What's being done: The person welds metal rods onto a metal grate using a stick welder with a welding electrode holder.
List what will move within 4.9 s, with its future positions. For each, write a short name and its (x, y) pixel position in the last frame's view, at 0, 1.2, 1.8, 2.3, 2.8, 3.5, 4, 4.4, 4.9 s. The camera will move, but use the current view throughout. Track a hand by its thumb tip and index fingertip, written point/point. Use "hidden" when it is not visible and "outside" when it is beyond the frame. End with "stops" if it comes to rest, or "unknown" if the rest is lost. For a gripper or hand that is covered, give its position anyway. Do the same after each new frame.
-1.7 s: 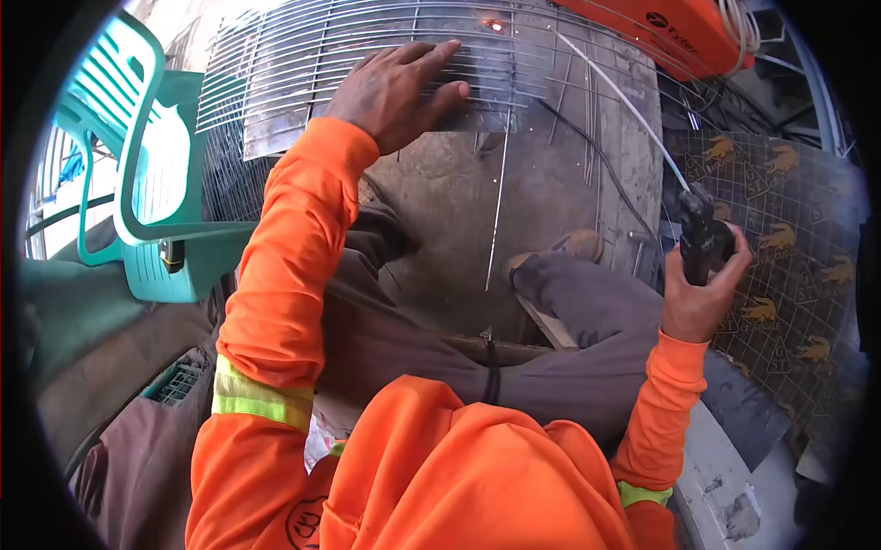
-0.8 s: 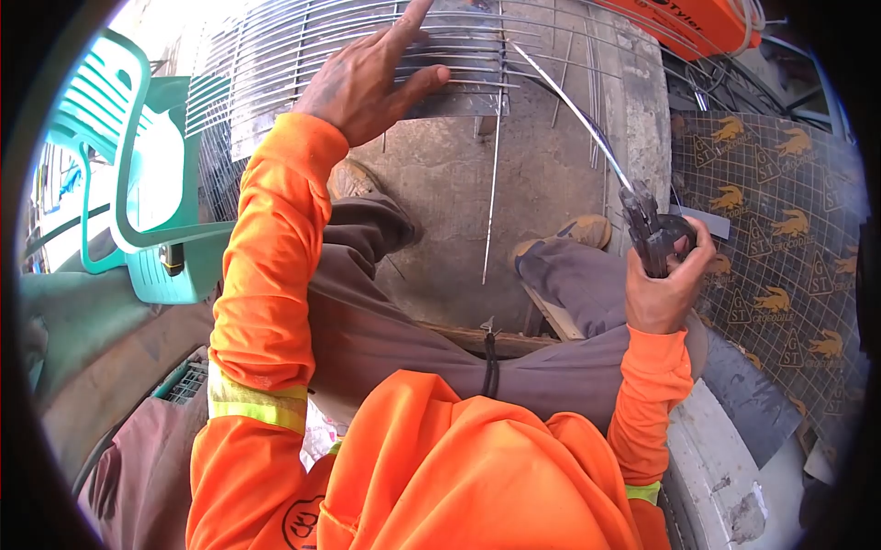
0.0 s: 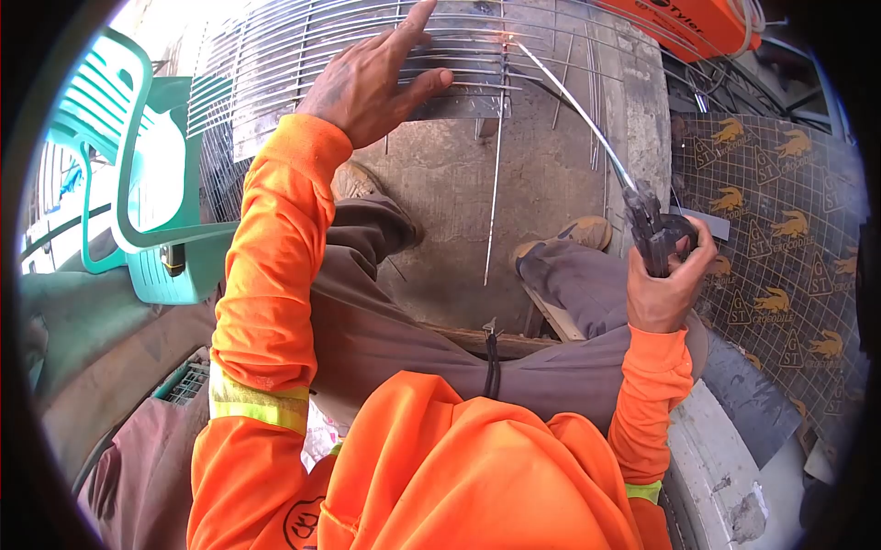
black electrode holder with welding rod: (651, 232) (652, 231) (643, 227) (652, 228) (642, 225) (654, 227) (655, 226) (662, 229) (686, 222)
right hand: (636, 237)/(688, 214) (637, 238)/(687, 213) (632, 232)/(682, 210) (635, 233)/(687, 211) (630, 230)/(681, 208) (640, 235)/(687, 211) (640, 235)/(688, 210) (643, 237)/(691, 212) (658, 235)/(700, 213)

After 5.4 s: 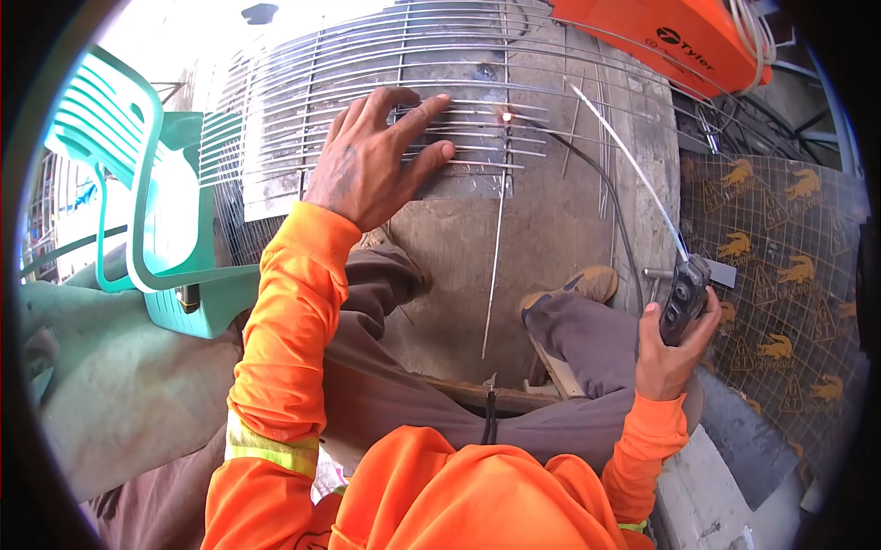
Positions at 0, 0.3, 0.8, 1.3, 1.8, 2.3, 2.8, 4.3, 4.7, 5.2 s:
black electrode holder with welding rod: (686, 298) (688, 300) (701, 296) (703, 302) (724, 291) (714, 280) (714, 285) (694, 299) (688, 298) (659, 299)
left hand: (446, 150)/(444, 98) (444, 145)/(436, 95) (438, 146)/(422, 94) (438, 144)/(425, 92) (434, 136)/(422, 78) (431, 142)/(410, 94) (435, 140)/(416, 93) (448, 148)/(444, 95) stops
right hand: (655, 308)/(698, 283) (658, 309)/(700, 285) (667, 297)/(705, 278) (668, 299)/(705, 277) (683, 282)/(715, 262) (672, 271)/(706, 252) (673, 277)/(708, 260) (661, 296)/(705, 277) (656, 297)/(704, 274) (639, 305)/(687, 274)

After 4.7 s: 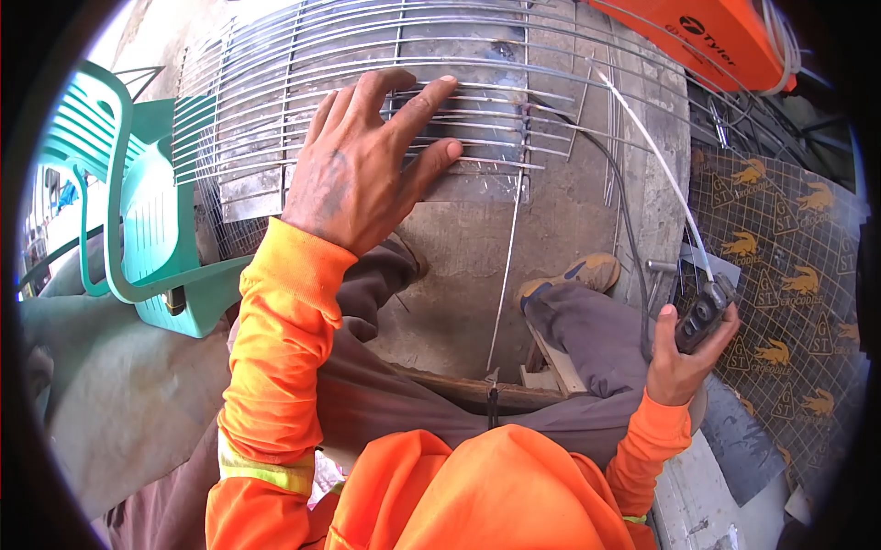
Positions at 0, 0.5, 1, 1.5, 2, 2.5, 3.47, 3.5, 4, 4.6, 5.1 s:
black electrode holder with welding rod: (702, 315) (674, 316) (670, 312) (656, 328) (663, 333) (653, 322) (653, 322) (653, 322) (656, 320) (649, 314) (654, 313)
right hand: (670, 311)/(720, 291) (653, 319)/(706, 294) (648, 317)/(702, 291) (641, 320)/(705, 309) (648, 319)/(712, 317) (645, 314)/(703, 306) (645, 312)/(702, 303) (645, 312)/(702, 303) (648, 316)/(704, 304) (646, 311)/(699, 298) (647, 312)/(703, 294)

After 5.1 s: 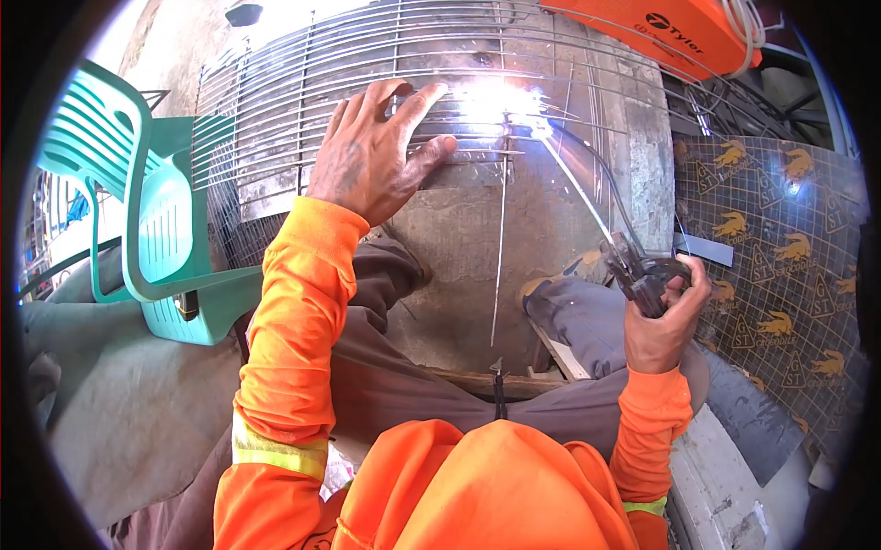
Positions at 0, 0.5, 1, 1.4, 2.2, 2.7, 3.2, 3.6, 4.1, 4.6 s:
black electrode holder with welding rod: (640, 278) (674, 279) (679, 280) (679, 282) (674, 281) (668, 276) (659, 274) (652, 269) (647, 265) (641, 263)
left hand: (441, 138)/(432, 85) (449, 137)/(429, 75) (458, 133)/(434, 65) (463, 130)/(440, 69) (460, 135)/(436, 74) stops
right hand: (635, 280)/(683, 253) (650, 289)/(703, 259) (655, 292)/(703, 262) (654, 292)/(701, 262) (652, 291)/(699, 261) (646, 292)/(691, 258) (639, 281)/(690, 251) (635, 273)/(689, 246) (631, 272)/(684, 244) (627, 272)/(680, 240)

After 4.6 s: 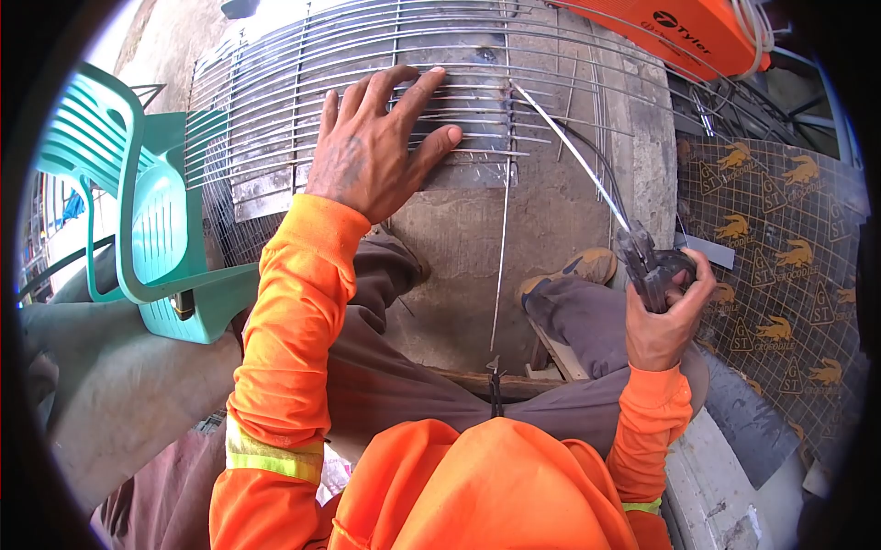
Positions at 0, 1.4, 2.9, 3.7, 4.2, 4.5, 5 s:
black electrode holder with welding rod: (646, 268) (604, 283) (711, 49) outside (762, 88) (709, 102) (702, 105)
left hand: (458, 137)/(438, 70) (457, 137)/(437, 69) (459, 133)/(430, 67) (452, 122)/(408, 86) (450, 121)/(414, 94) stops
right hand: (631, 276)/(686, 247) (609, 302)/(663, 271) (753, 123)/(748, 49) unknown

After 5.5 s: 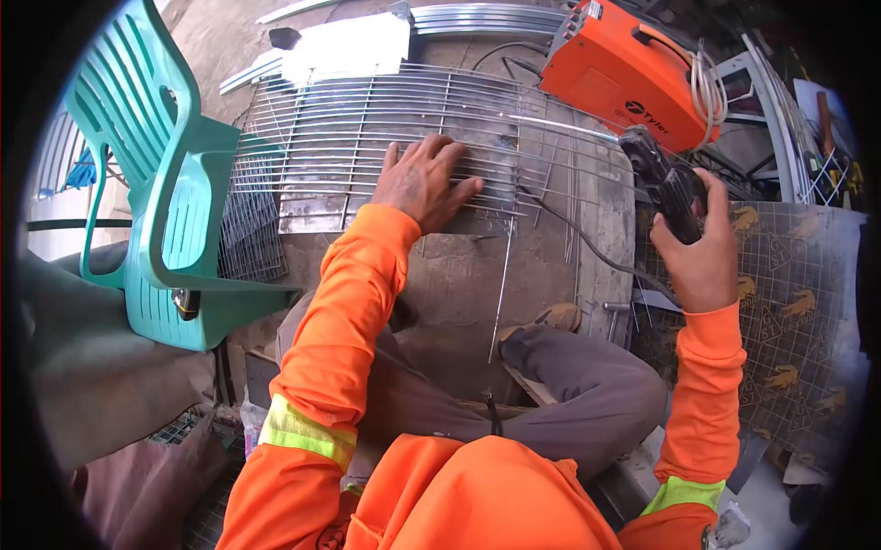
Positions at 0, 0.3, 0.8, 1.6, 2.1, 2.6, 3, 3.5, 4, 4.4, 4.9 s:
black electrode holder with welding rod: (665, 181) (626, 208) (643, 205) (677, 299) (592, 276) (584, 292) (574, 307) (576, 292) (580, 294) stops
left hand: (480, 184)/(460, 147) (479, 183)/(459, 145) (479, 184)/(458, 141) (473, 181)/(459, 147) (455, 165)/(459, 150) (476, 163)/(458, 150) (477, 164)/(459, 150) (456, 166)/(463, 147) stops
right hand: (662, 219)/(690, 172) (633, 236)/(663, 190) (628, 241)/(640, 221) (653, 315)/(661, 287) (580, 297)/(607, 283) (572, 314)/(578, 313) (558, 321)/(559, 328) (562, 314)/(576, 306) (565, 316)/(580, 307) stops

